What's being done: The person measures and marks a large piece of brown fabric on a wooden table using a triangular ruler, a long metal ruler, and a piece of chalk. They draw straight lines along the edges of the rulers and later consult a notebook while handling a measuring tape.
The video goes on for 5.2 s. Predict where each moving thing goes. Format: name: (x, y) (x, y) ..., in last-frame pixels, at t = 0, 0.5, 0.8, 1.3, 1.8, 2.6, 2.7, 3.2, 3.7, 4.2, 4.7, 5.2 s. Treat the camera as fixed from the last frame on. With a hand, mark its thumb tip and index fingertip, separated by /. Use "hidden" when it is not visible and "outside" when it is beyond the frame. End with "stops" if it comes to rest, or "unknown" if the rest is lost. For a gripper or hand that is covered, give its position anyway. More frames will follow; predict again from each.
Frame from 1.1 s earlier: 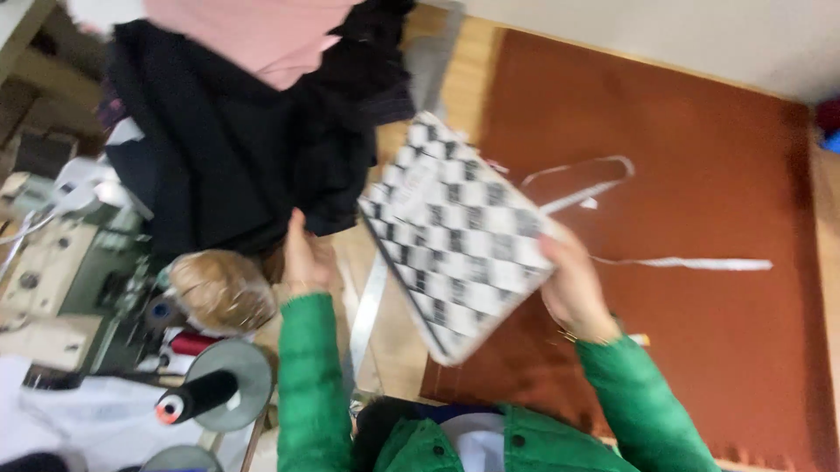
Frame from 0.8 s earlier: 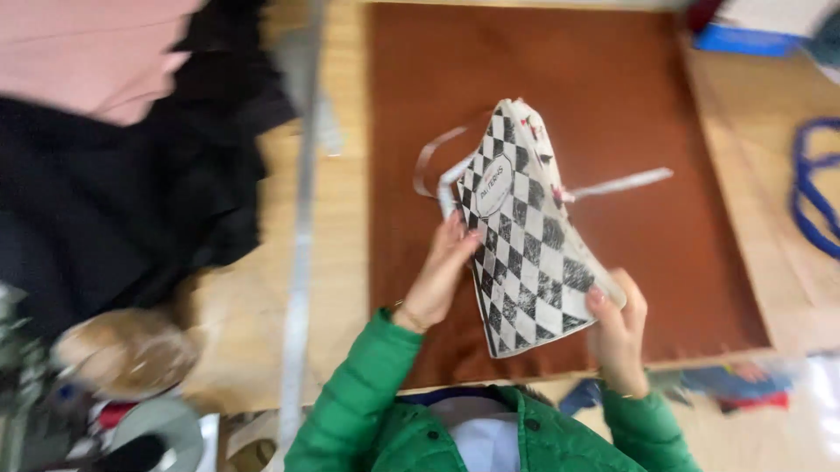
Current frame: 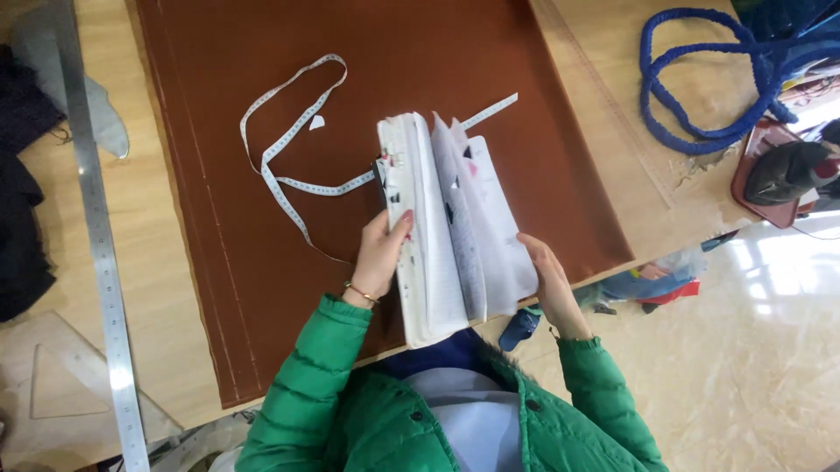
checkered-cover notebook: (449, 229) (419, 239) (419, 239) (417, 240) (414, 243) (401, 249) (401, 249) (399, 214) (220, 211) (76, 255) outside outside
left hand: (411, 209)/(414, 214) (349, 227)/(365, 230) (380, 226)/(390, 220) (372, 228)/(380, 221) (345, 229)/(357, 227) (324, 275)/(276, 250) (321, 278)/(278, 251) (313, 293)/(314, 268) (273, 312)/(255, 291) (149, 337)/(144, 308) outside outside
right hand: (549, 250)/(526, 235) (505, 254)/(520, 227) (438, 244)/(438, 201) (405, 209)/(414, 169) (496, 185)/(507, 168) (481, 217)/(496, 208) (485, 220)/(496, 199) (494, 212)/(489, 201) (297, 207)/(293, 190) (176, 245)/(176, 201) (351, 238)/(346, 213) (387, 263)/(382, 238)

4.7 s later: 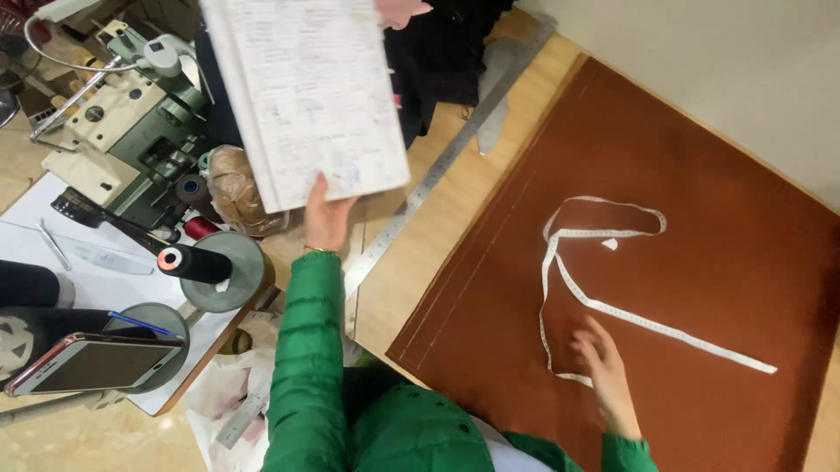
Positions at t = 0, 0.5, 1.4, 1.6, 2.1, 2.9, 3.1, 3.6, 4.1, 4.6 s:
checkered-cover notebook: (315, 94) (294, 107) (309, 128) stops
white measuring tape: (562, 235) (562, 235) (562, 235) (562, 235) (562, 240) (566, 259) stops
left hand: (325, 175)/(320, 152) (307, 171)/(305, 168) (480, 362)/(481, 324) (468, 346)/(458, 311) (532, 387)/(550, 380) (481, 324)/(478, 317) (485, 320)/(490, 298) (485, 319)/(483, 305) (483, 311)/(482, 308) (487, 305)/(487, 303)
right hand: (583, 340)/(586, 317) (563, 372)/(574, 351) (602, 371)/(626, 351) (573, 388)/(589, 360) (555, 397)/(551, 383) (590, 397)/(591, 389) (598, 402)/(601, 395) (597, 386)/(599, 379) (615, 245)/(616, 239) (614, 239)/(624, 242)

